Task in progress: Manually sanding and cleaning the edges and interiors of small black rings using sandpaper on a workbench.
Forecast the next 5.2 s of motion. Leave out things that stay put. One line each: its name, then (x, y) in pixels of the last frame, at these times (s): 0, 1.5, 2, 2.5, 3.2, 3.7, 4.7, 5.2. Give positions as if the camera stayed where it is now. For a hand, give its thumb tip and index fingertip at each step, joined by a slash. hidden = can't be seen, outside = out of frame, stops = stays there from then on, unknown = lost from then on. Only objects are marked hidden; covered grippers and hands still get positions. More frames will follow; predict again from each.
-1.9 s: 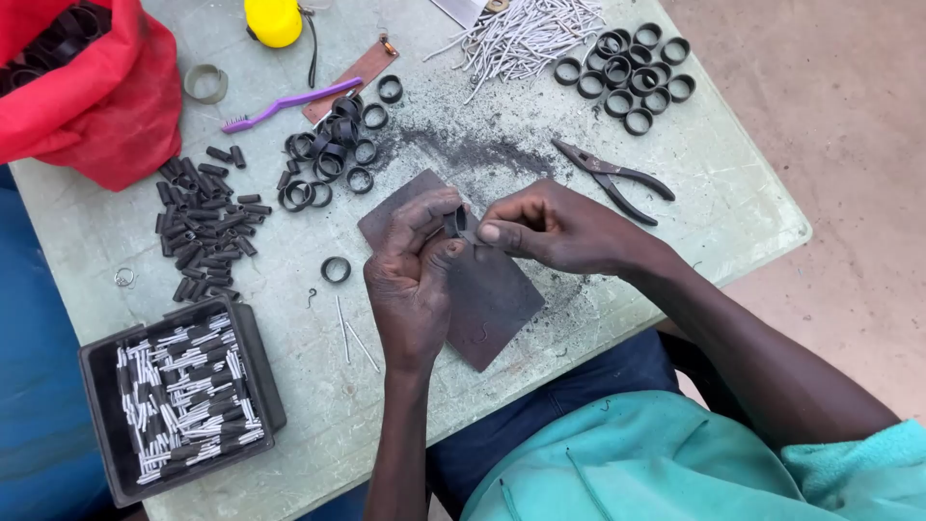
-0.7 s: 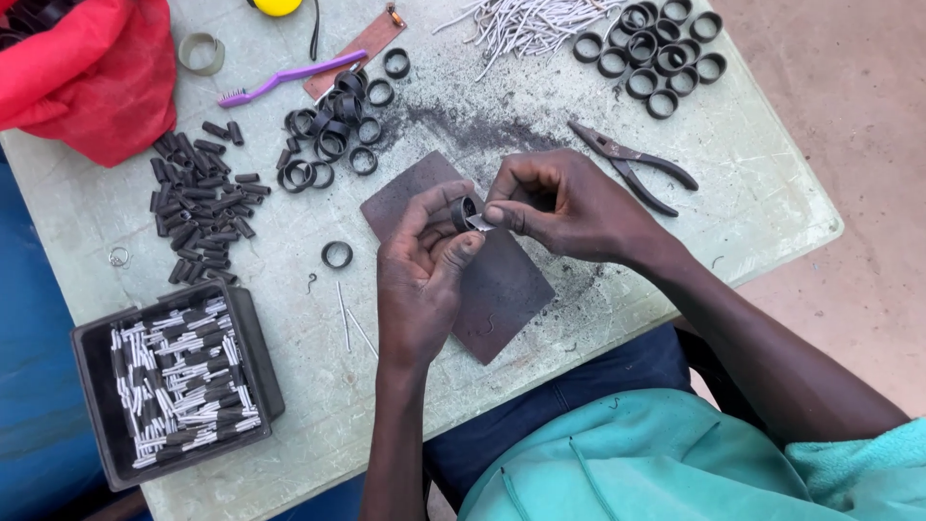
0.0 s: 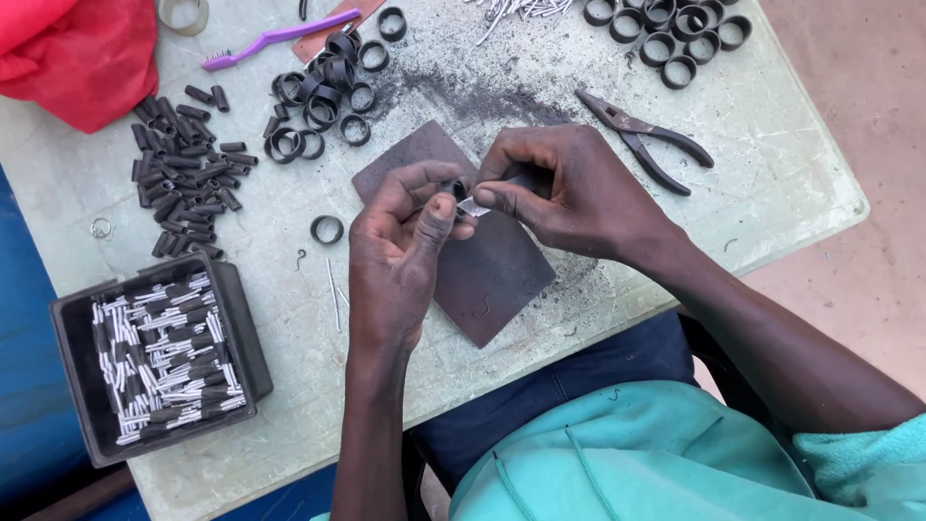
black ring: (454, 194) (450, 187) (454, 194) (455, 191) (418, 197) (396, 200) stops
small metal blade: (475, 207) (471, 204) (473, 207) (474, 200) (442, 147) (419, 188) (429, 180) (484, 118)
left hand: (445, 194)/(456, 165) (443, 192)/(456, 167) (433, 192)/(453, 177) (444, 196)/(460, 173) (407, 199)/(413, 188) (421, 216)/(389, 185) (420, 212)/(401, 181) (415, 215)/(390, 172)
right hand: (476, 187)/(481, 201) (480, 191)/(485, 204) (476, 185)/(478, 199) (476, 179)/(482, 195) (433, 156)/(437, 143) (417, 191)/(435, 179) (405, 179)/(410, 186) (466, 123)/(480, 114)

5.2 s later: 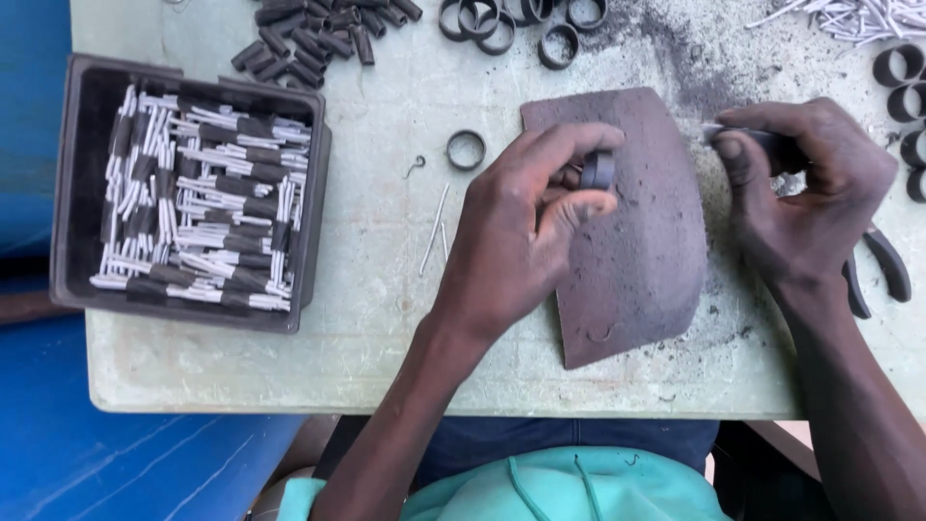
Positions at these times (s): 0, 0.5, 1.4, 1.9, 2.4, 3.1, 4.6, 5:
black ring: (599, 171) (555, 147) (846, 150) (657, 161) (421, 341) (632, 206) (660, 212) (635, 211)
small metal blade: (731, 133) (778, 125) (885, 168) outside (641, 226) (745, 205) (675, 214) (772, 159)
dark sandpaper sheet: (616, 226) (616, 226) (779, 218) (828, 175) (614, 157) (620, 256) stops
left hand: (598, 204)/(623, 144) (575, 165)/(570, 116) (876, 179)/(862, 100) (670, 188)/(662, 117) (449, 388)/(385, 285) (639, 218)/(619, 160) (663, 171)/(657, 192) (601, 162)/(660, 232)
right hand: (712, 129)/(718, 124) (733, 124)/(768, 108) (850, 171)/(870, 123) (915, 147)/(914, 140) (677, 195)/(676, 191) (750, 201)/(742, 182) (688, 197)/(678, 200) (744, 181)/(732, 118)

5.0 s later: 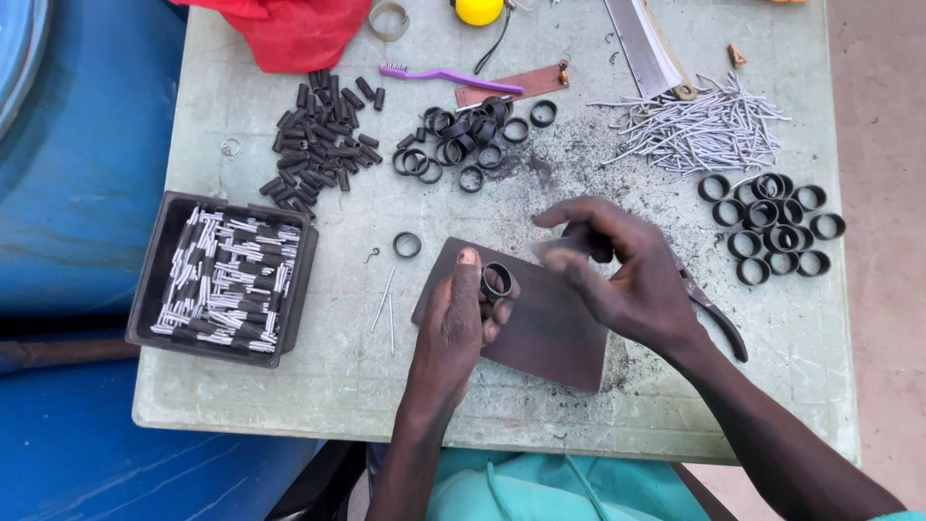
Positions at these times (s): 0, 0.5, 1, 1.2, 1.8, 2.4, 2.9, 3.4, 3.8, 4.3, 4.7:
black ring: (496, 279) (515, 265) (507, 266) (507, 272) (512, 280) (514, 277) (515, 283) (583, 295) (579, 308) (694, 226) (738, 184)
small metal blade: (557, 249) (545, 261) (524, 276) (530, 258) (540, 262) (545, 260) (559, 280) (621, 297) (659, 298) (746, 260) (794, 181)
left hand: (466, 249)/(521, 294) (497, 276)/(510, 239) (507, 274)/(509, 243) (488, 266)/(514, 261) (491, 264)/(525, 288) (500, 282)/(516, 265) (515, 296)/(512, 263) (587, 311)/(589, 299) (594, 303)/(591, 304) (556, 298)/(551, 275) (558, 331)/(481, 267)
right hand: (537, 262)/(537, 225) (515, 281)/(508, 243) (528, 271)/(532, 270) (521, 250)/(531, 249) (527, 257)/(533, 255) (529, 253)/(537, 254) (530, 314)/(541, 253) (592, 320)/(589, 287) (627, 309)/(612, 290) (683, 249)/(692, 248) (750, 183)/(766, 163)

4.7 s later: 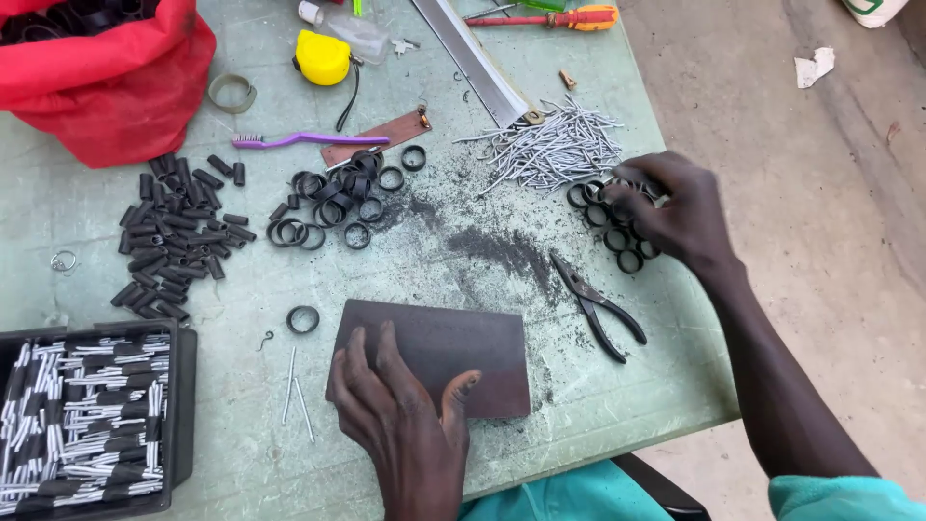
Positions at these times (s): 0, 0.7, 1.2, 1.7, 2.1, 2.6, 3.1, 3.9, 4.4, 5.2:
small metal blade: (637, 182) (552, 207) (553, 217) stops
dark sandpaper sheet: (430, 359) (431, 357) (434, 343) (425, 330) (432, 330) (426, 330) (422, 325) (418, 322) (382, 341) (381, 343)
black ring: (412, 158) (412, 158) (412, 158) (412, 158) (416, 163) (466, 321) (461, 317) (417, 285) (406, 282) (358, 293)
left hand: (476, 369)/(383, 327) (447, 373)/(357, 342) (409, 372)/(348, 358) (469, 341)/(380, 294) (469, 341)/(389, 294) (475, 359)/(394, 293) (467, 350)/(371, 289) (467, 354)/(363, 291) (427, 374)/(337, 307) (439, 386)/(340, 318)
right hand: (605, 190)/(613, 171) (561, 212)/(556, 213) (469, 326)/(461, 297) (449, 316)/(444, 283) (415, 174)/(409, 167) (465, 340)/(454, 314) (459, 332)/(445, 316) (411, 298)/(406, 284) (405, 295)/(390, 270) (351, 301)/(340, 283)

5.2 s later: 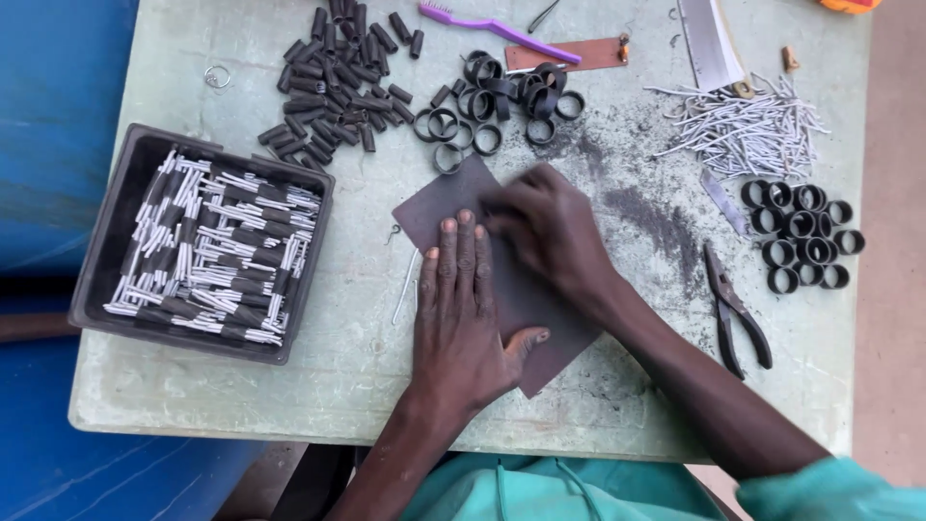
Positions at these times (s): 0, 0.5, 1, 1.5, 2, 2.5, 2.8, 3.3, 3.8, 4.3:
black ring: (495, 214) (505, 227) (513, 225) (544, 269) (559, 288) (526, 265) (507, 227) (491, 215) (527, 249) hidden
left hand: (553, 336)/(479, 233) (550, 329)/(479, 227) (550, 325)/(482, 225) (550, 326)/(481, 225) (551, 329)/(480, 227) (554, 331)/(482, 228) (556, 330)/(484, 228) (546, 331)/(466, 227) stops
right hand: (489, 220)/(483, 197) (499, 230)/(498, 214) (510, 228)/(506, 208) (541, 283)/(541, 255) (554, 304)/(552, 288) (511, 246)/(561, 318) (499, 233)/(508, 218) (479, 219)/(500, 205) (498, 265)/(534, 234) (495, 221)/(497, 160)

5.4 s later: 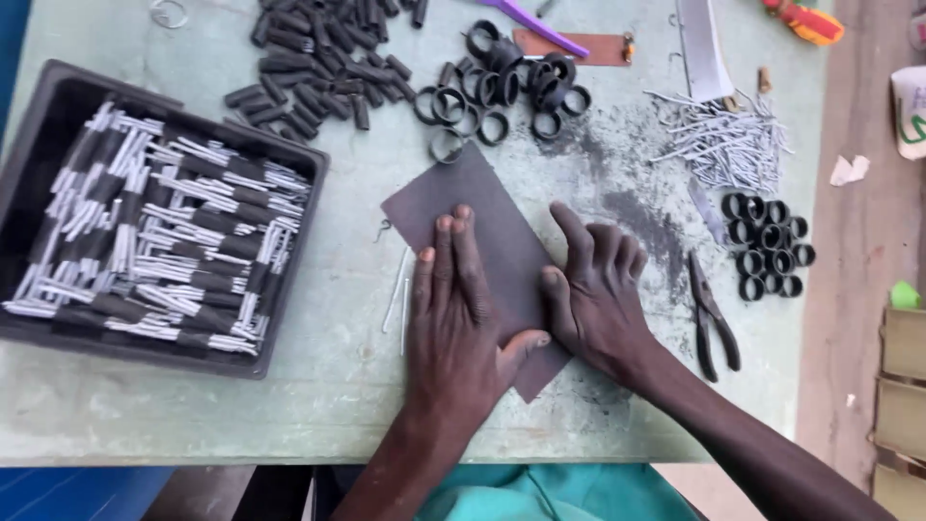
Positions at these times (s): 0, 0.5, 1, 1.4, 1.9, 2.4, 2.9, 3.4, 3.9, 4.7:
black ring: hidden (519, 231) (557, 260) (538, 246) (551, 275) (500, 213) (502, 212) (513, 235) (498, 213) (527, 246)
right hand: (548, 273)/(559, 209) (572, 161)/(572, 132) (562, 253)/(547, 271) (566, 233)/(569, 219) (538, 287)/(540, 270) (494, 210)/(498, 216) (494, 208)/(514, 220) (505, 237)/(512, 229) (487, 214)/(506, 215) (521, 252)/(527, 244)

